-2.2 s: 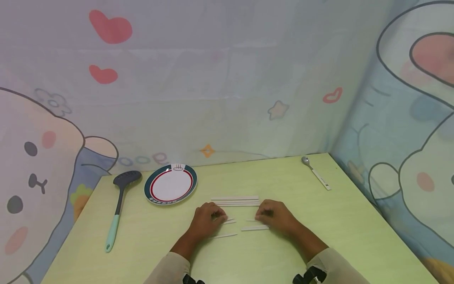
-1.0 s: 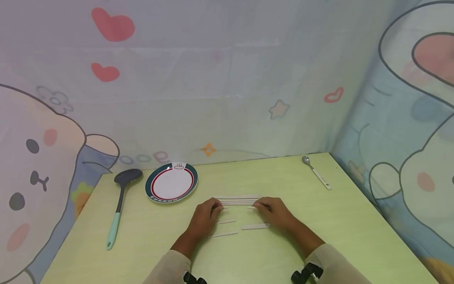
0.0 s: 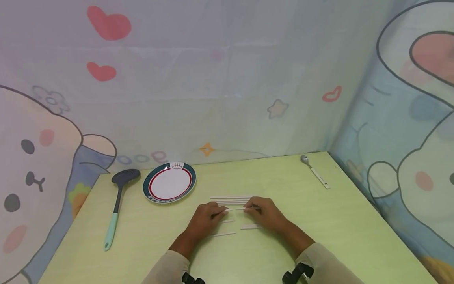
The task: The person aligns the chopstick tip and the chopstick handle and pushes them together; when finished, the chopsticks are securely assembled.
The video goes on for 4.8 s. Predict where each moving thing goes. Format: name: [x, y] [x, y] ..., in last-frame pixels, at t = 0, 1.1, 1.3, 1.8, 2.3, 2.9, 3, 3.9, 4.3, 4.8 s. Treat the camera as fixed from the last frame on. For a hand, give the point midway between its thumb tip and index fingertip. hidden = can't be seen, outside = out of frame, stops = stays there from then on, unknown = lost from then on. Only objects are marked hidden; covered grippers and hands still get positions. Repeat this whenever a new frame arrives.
left hand: [226, 207] [229, 209] [231, 210] [224, 204] [218, 201] [217, 202] [217, 202] [218, 202] [222, 213] [222, 216]
right hand: [242, 206] [240, 208] [241, 208] [246, 204] [252, 200] [253, 202] [253, 202] [250, 205] [248, 214] [247, 215]

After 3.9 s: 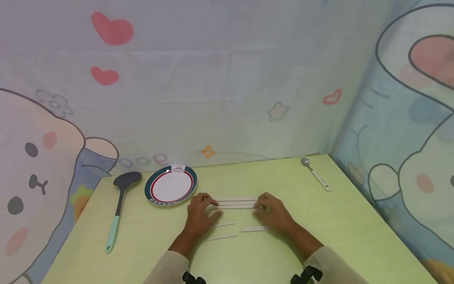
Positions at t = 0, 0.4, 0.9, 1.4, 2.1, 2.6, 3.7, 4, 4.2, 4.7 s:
white chopstick tip: [223, 225] [228, 224] [227, 224] [225, 221] [227, 209] [229, 212] [232, 214] [232, 215] [231, 214] [226, 211]
white chopstick handle: [256, 228] [252, 228] [253, 224] [253, 220] [248, 208] [246, 212] [244, 214] [245, 214] [247, 212] [249, 210]
left hand: [219, 205] [224, 215] [224, 219] [222, 214] [226, 205] [227, 210] [231, 212] [232, 212] [230, 211] [221, 208]
right hand: [251, 207] [249, 217] [249, 218] [250, 212] [245, 204] [242, 208] [241, 211] [241, 210] [242, 208] [250, 206]

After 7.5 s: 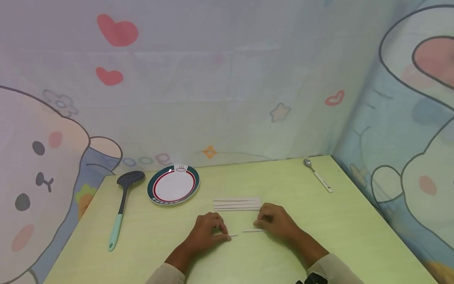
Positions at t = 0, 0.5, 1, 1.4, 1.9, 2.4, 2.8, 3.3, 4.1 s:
white chopstick tip: [227, 236] [229, 233] [226, 223] [227, 216] [229, 217] [230, 218] [230, 219] [233, 219] [227, 214]
white chopstick handle: [255, 230] [256, 229] [255, 218] [253, 213] [251, 215] [250, 216] [249, 217] [248, 218] [249, 212]
left hand: [227, 230] [225, 225] [225, 216] [227, 212] [229, 213] [230, 214] [230, 214] [232, 214] [223, 209]
right hand: [253, 218] [251, 225] [250, 213] [246, 209] [244, 212] [243, 212] [242, 214] [242, 214] [252, 208]

